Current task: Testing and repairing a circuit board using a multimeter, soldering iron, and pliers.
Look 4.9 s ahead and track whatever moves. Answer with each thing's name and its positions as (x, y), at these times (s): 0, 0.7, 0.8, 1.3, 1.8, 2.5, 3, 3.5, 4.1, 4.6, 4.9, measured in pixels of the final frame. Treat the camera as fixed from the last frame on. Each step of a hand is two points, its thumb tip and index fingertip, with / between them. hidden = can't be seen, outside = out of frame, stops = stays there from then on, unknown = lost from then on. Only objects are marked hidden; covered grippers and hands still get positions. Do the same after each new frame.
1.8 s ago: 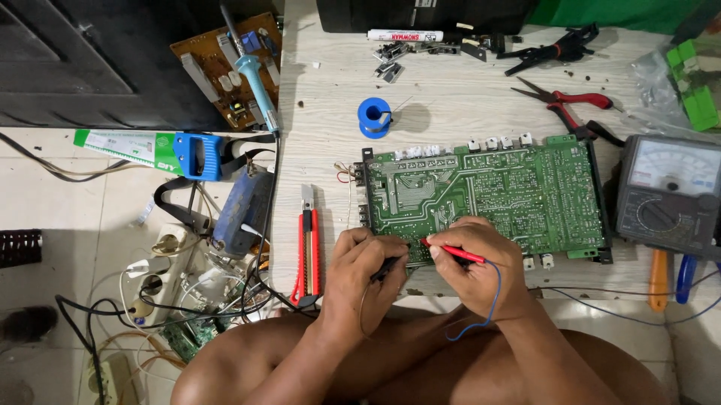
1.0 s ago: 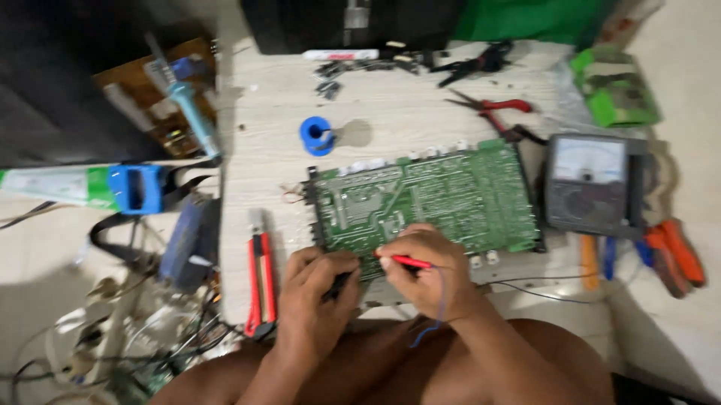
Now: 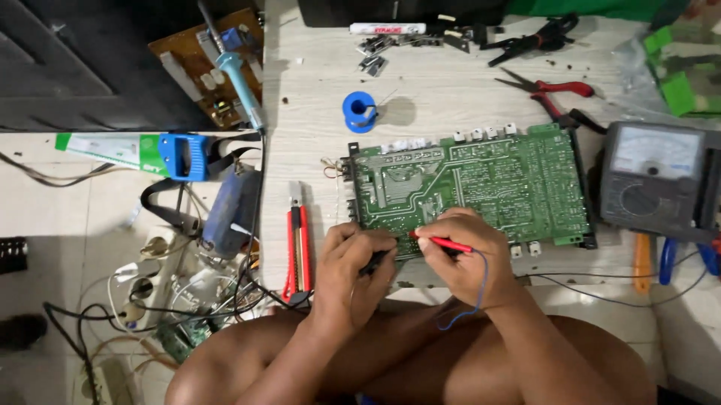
left hand: (392, 260)/(391, 245) (394, 247)/(393, 245) (393, 246)/(394, 244) (392, 247)/(393, 245) (391, 246)/(392, 243) (391, 244)/(391, 243) (391, 246)/(389, 243) (388, 254)/(389, 241) (390, 251)/(390, 237) (394, 243)/(393, 240) (395, 244)/(392, 243)

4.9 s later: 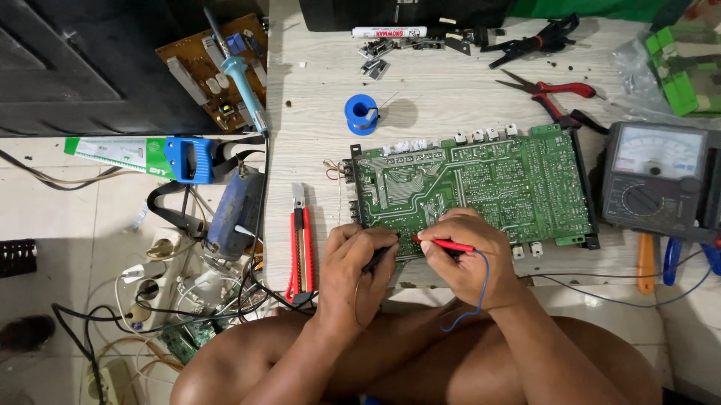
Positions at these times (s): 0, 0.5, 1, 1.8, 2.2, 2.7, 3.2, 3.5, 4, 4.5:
red multimeter probe: (446, 244) (449, 243) (449, 241) (441, 240) (442, 240) (441, 241) (449, 237) (500, 224) (506, 225) (610, 219)
black multimeter probe: (376, 258) (378, 255) (377, 256) (373, 255) (373, 255) (372, 256) (372, 255) (361, 248) (357, 247) (396, 310)
left hand: (398, 243)/(396, 242) (394, 252)/(394, 238) (393, 251)/(393, 237) (390, 249)/(389, 237) (389, 250)/(389, 238) (390, 252)/(390, 238) (392, 247)/(391, 236) (381, 235)/(379, 228) (376, 233)/(375, 229) (414, 304)/(419, 297)
right hand: (423, 241)/(424, 240) (429, 247)/(427, 235) (428, 246)/(425, 236) (424, 244)/(420, 234) (424, 244)/(421, 234) (424, 245)/(421, 235) (426, 239)/(425, 230) (472, 219)/(470, 214) (481, 215)/(483, 209) (594, 205)/(590, 197)

